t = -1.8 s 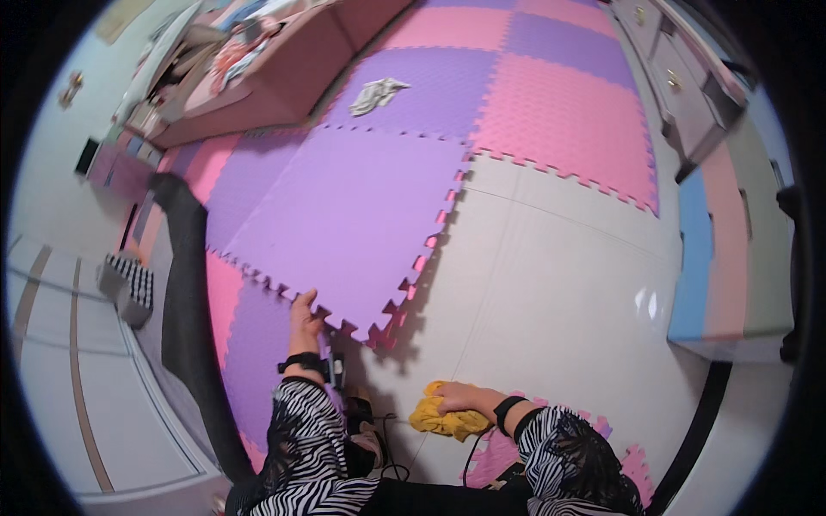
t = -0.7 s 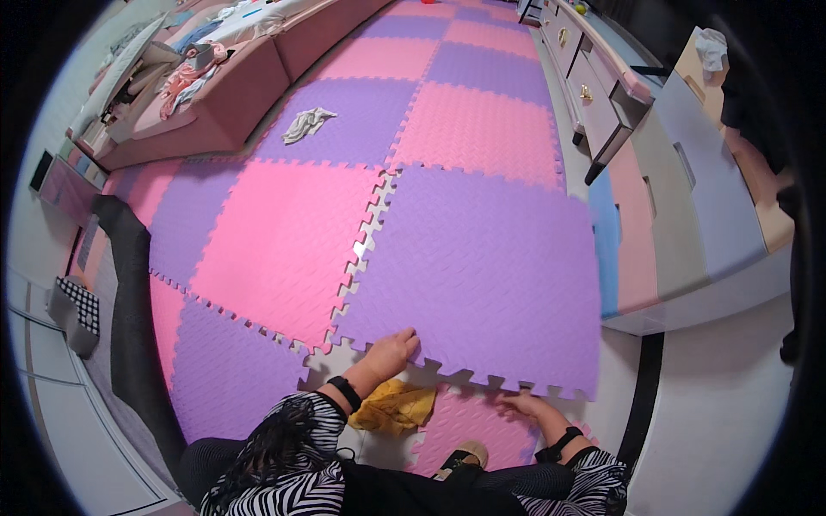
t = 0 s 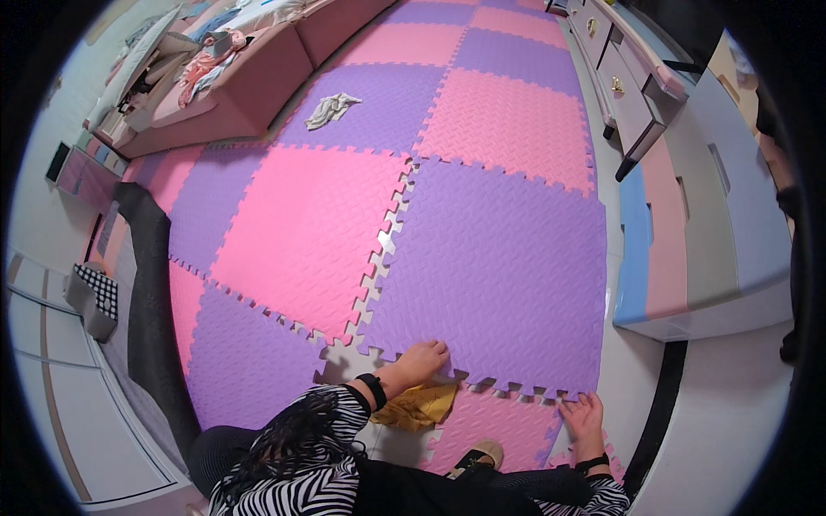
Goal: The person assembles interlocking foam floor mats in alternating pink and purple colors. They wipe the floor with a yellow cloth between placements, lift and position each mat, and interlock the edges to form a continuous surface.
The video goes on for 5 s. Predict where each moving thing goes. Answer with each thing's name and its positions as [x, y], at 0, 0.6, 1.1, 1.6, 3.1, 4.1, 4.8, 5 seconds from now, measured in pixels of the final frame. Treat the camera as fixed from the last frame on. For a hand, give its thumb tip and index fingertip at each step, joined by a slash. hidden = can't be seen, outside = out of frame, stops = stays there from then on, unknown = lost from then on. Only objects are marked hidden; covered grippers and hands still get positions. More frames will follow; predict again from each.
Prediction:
large purple foam mat: [498, 267] [494, 255] [493, 245] [493, 245] [493, 263] [493, 277] stops
left hand: [438, 367]/[446, 358] [398, 190]/[396, 190] [400, 186]/[399, 185] [502, 230]/[504, 222] [388, 275]/[378, 260] [409, 335]/[435, 302] [400, 329]/[428, 298] [398, 329]/[428, 297]
right hand: [586, 394]/[579, 395] [488, 313]/[502, 287] [488, 314]/[502, 286] [491, 310]/[504, 281] [478, 314]/[494, 290] [514, 359]/[546, 351] [567, 419]/[569, 427] [562, 424]/[567, 429]

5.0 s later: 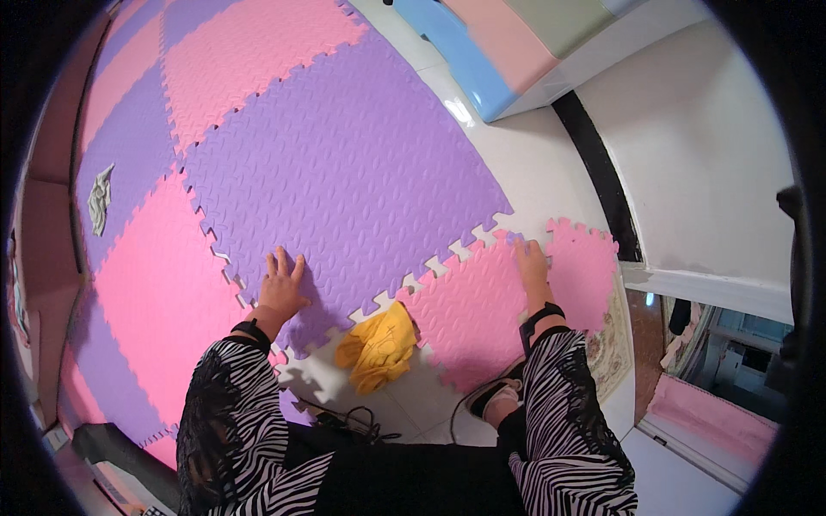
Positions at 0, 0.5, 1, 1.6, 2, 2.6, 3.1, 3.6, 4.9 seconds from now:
large purple foam mat: [338, 181] [338, 181] [338, 181] [343, 178] [343, 193] [317, 180] [328, 171] stops
yellow cloth: [377, 346] [377, 346] [377, 346] [377, 346] [377, 346] [377, 346] [383, 352] [400, 299] [464, 222]
small pink foam mat with purple edge: [467, 310] [467, 310] [467, 310] [467, 310] [467, 310] [463, 307] [469, 319] [477, 329] [479, 318]
left hand: [306, 305]/[299, 256] [298, 304]/[293, 256] [299, 303]/[293, 255] [352, 286]/[337, 244] [421, 264]/[426, 232] [407, 237]/[412, 224] [382, 375]/[393, 341] [402, 310]/[422, 298] [464, 248]/[484, 216]
right hand: [517, 243]/[525, 242] [504, 241]/[513, 246] [487, 199]/[506, 197] [498, 179]/[500, 185] [520, 201]/[510, 200] [437, 271]/[435, 258] [450, 297]/[458, 286] [472, 315]/[474, 310] [464, 310]/[467, 306]

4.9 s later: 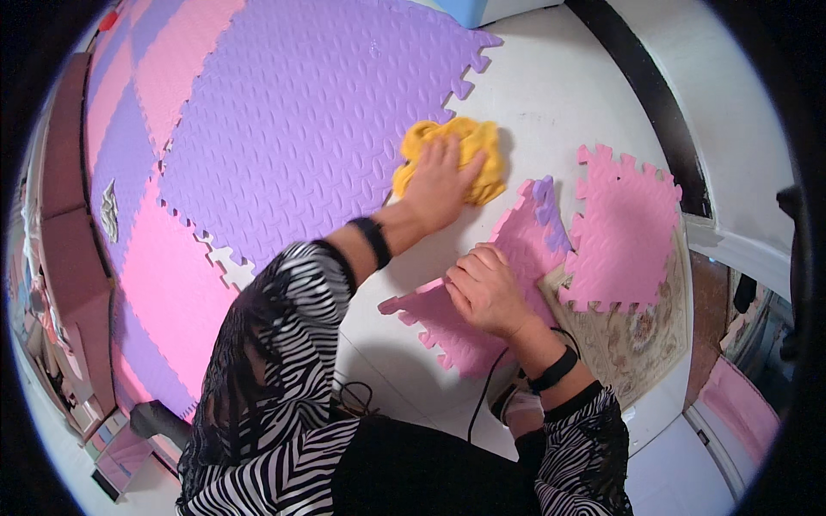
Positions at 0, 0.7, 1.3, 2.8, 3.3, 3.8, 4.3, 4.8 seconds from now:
yellow cloth: [452, 161] [441, 242] [499, 166] [452, 412] [439, 359] [403, 398] [386, 360] [454, 416]
small pink foam mat with purple edge: [484, 290] [486, 297] [482, 302] [480, 286] [474, 277] [481, 277] stops
left hand: [465, 195]/[485, 150] [431, 262]/[456, 262] [480, 151]/[502, 124] [442, 434]/[452, 430] [427, 373]/[441, 357] [383, 409]/[393, 403] [388, 347]/[397, 332] [466, 418]/[477, 412]
right hand: [453, 284]/[457, 278] [473, 308]/[471, 296] [469, 292]/[463, 279] [455, 235]/[446, 232] [454, 236]/[445, 233] [417, 342]/[416, 339] [441, 360]/[443, 353] [460, 362]/[461, 358]

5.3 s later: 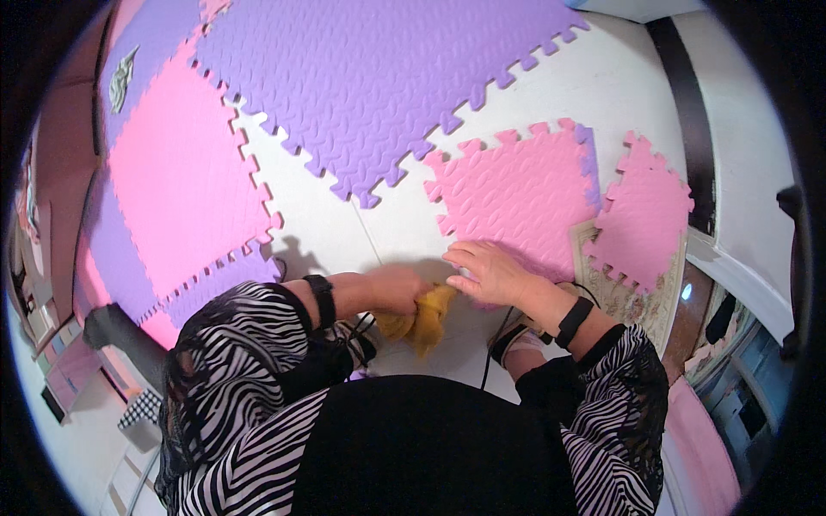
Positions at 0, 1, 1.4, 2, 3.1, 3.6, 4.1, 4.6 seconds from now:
large purple foam mat: [368, 58] [368, 58] [368, 58] [350, 12] [359, 42] [353, 50] [361, 40] [386, 25]
yellow cloth: [416, 313] [546, 122] [597, 106] [634, 136] stops
left hand: [412, 314]/[423, 299] [478, 172]/[477, 147] [475, 171]/[476, 147] [355, 156]/[319, 155] [274, 177]/[269, 182] stops
right hand: [456, 285]/[445, 255] [540, 144]/[537, 116] [614, 113]/[622, 99] [631, 129]/[649, 112] [479, 138]/[476, 134] [475, 147]/[474, 144] [479, 148]/[483, 140] [476, 147]/[483, 134]

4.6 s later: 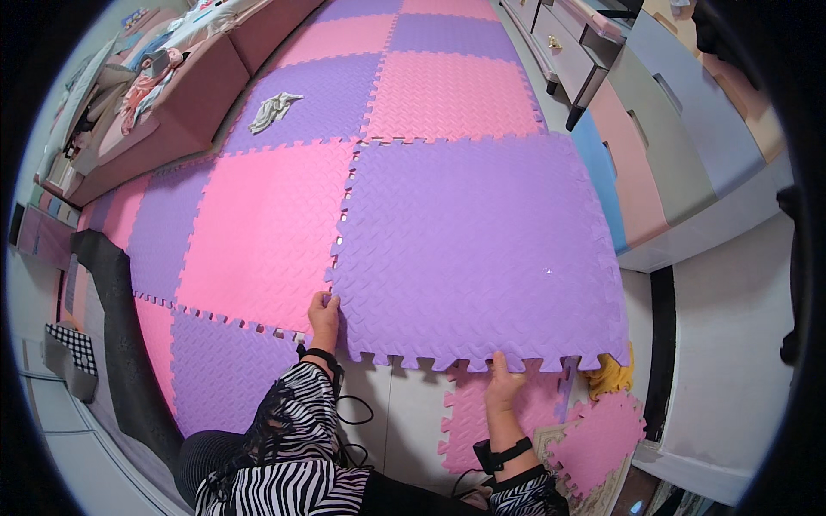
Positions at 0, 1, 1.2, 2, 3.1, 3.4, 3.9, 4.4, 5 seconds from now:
large purple foam mat: [480, 245] [460, 240] [459, 240] [456, 239] [459, 249] stops
left hand: [337, 297]/[332, 297] [347, 291]/[338, 283] [348, 292]/[340, 284] [344, 296]/[337, 288] [364, 261]/[347, 240] [374, 221]/[355, 200] [376, 189]/[362, 168] [393, 159]/[379, 142] [419, 160]/[408, 145]
right hand: [495, 354]/[503, 346] [498, 344]/[498, 341] [497, 345]/[494, 345] [498, 347]/[488, 358] [453, 335]/[471, 309] [452, 342]/[472, 314] [454, 351]/[473, 323] [451, 356]/[472, 330] [447, 354]/[466, 327]

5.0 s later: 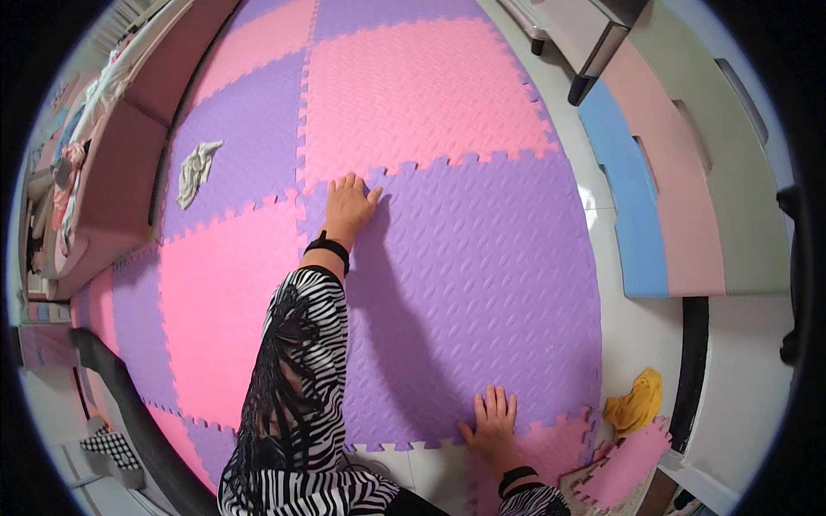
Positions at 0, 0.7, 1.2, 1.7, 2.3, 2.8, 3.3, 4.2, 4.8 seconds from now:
purple foam mat: [213, 451] [213, 451] [213, 451] [213, 451] [213, 451] [213, 451] [213, 451] [213, 451] [299, 513]
left hand: [384, 194]/[365, 174] [460, 178]/[449, 161] [504, 171]/[495, 154] [536, 190]/[535, 163] [468, 349]/[473, 319] [461, 450]/[451, 427] [396, 506]/[376, 495] outside/[387, 514] [368, 505]/[339, 507]
right hand: [463, 427]/[479, 397] [458, 427]/[474, 397] [455, 426]/[471, 399] [452, 428]/[468, 398] [456, 423]/[471, 394] [460, 411]/[474, 382] [463, 400]/[477, 373] [547, 319]/[551, 315] [671, 395]/[679, 389]

